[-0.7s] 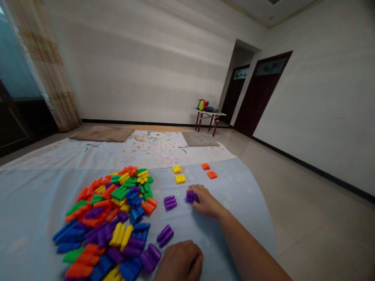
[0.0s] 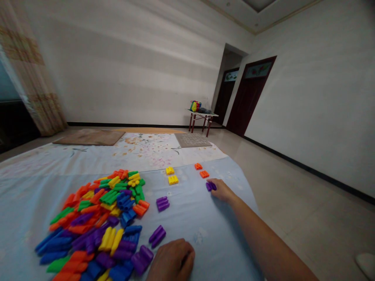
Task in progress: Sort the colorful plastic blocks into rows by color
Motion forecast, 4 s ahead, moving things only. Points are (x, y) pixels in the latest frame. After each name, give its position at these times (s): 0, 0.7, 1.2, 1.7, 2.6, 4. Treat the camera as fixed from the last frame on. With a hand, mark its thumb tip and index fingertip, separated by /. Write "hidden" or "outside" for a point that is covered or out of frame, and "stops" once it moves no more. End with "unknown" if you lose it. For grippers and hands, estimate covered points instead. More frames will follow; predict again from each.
purple three-peg block: (162, 204) (162, 204) (167, 202) (198, 184) (218, 184) (220, 186)
purple two-peg block: (157, 236) (157, 236) (157, 236) (157, 236) (157, 236) (167, 225)
left hand: (190, 254)/(191, 263) (190, 256)/(192, 263) (189, 257)/(191, 265) (191, 254)/(192, 263) (191, 254)/(192, 263) outside
right hand: (214, 192)/(207, 181) (191, 194)/(189, 184) (169, 210)/(165, 197) (199, 190)/(195, 178) (223, 189)/(214, 180) (163, 238)/(163, 217)

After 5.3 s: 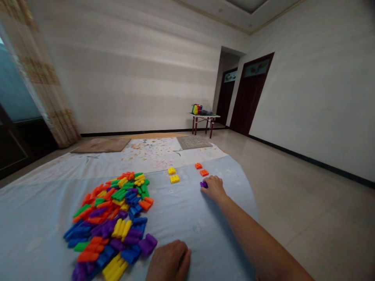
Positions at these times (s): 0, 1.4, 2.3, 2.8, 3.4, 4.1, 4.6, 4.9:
purple two-peg block: (148, 244) (157, 229) (205, 196) (215, 196) stops
blue plastic block: (139, 224) (139, 224) (139, 224) (139, 224) (139, 224) (136, 227) (160, 224) (160, 224)
blue plastic block: (131, 254) (131, 254) (131, 254) (131, 254) (131, 254) (132, 253) (137, 233) (137, 233)
left hand: (187, 252)/(186, 262) (194, 276)/outside (146, 238)/(149, 221) unknown
right hand: (203, 189)/(204, 184) (156, 238)/(154, 230) (204, 201)/(204, 192) (214, 199)/(215, 193) (214, 197)/(216, 190) (126, 273)/(124, 249) (163, 218)/(164, 215) (158, 234)/(157, 217)

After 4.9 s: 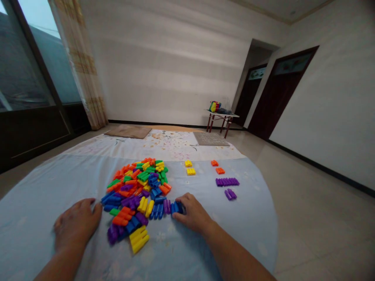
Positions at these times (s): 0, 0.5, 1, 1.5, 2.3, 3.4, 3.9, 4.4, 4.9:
blue plastic block: (176, 208) (189, 188) stops
blue plastic block: (157, 211) (157, 211) (157, 211) (158, 211) hidden (205, 188) (198, 200) (192, 208) (192, 208)
right hand: (175, 216)/(175, 201) (189, 192)/(190, 183) (191, 191)/(190, 184) (159, 222)/(156, 207) unknown

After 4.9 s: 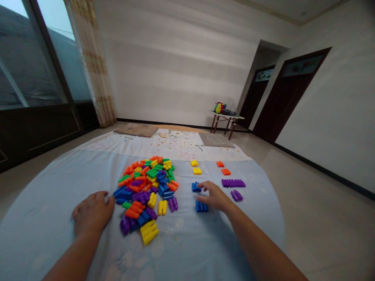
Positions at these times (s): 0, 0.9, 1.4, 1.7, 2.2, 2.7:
blue plastic block: (167, 195) (166, 188) (184, 179) (207, 184) (203, 186) (203, 186)
right hand: (199, 198)/(197, 187) (161, 193)/(165, 186) (187, 183)/(188, 175) (209, 185)/(210, 179) (206, 188)/(206, 186) (198, 190)/(196, 188)

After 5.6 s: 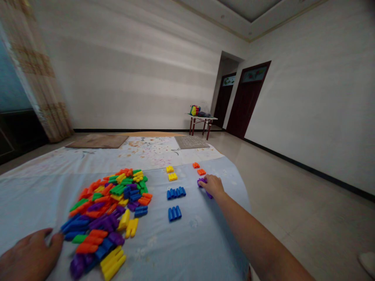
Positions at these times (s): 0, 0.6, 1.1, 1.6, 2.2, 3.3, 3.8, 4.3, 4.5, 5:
purple two-peg block: (202, 182) (217, 180) stops
yellow three-peg block: (112, 262) (112, 262) (112, 262) (111, 268) (126, 258) (183, 174) (179, 176) (175, 179) stops
right hand: (199, 182)/(204, 182) (217, 178)/(216, 180) (194, 182)/(193, 179) (114, 277)/(113, 255) outside/(124, 250) (187, 177)/(180, 170) (184, 179)/(177, 174) (179, 176)/(172, 170) (160, 193)/(154, 190) (126, 251)/(130, 228)

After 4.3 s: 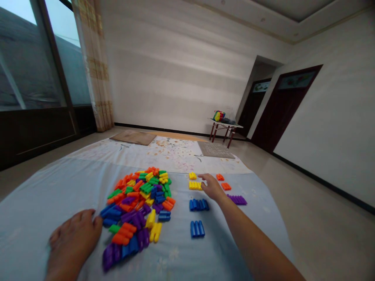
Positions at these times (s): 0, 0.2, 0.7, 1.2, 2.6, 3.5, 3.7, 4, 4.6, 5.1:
yellow two-peg block: (155, 232) (155, 232) (157, 235) (158, 245) (204, 186) (208, 188) stops
yellow plastic block: (151, 219) (151, 219) (151, 219) (151, 219) (151, 219) (165, 231) (165, 231) (164, 229) (177, 209) (202, 174)
right hand: (203, 185)/(197, 177) (186, 201)/(180, 195) (151, 253)/(155, 228) (166, 250)/(157, 238) (201, 189)/(200, 182) (168, 223)/(164, 223) (165, 221)/(165, 214) (158, 241)/(161, 224) (179, 217)/(173, 200) (206, 177)/(202, 170)

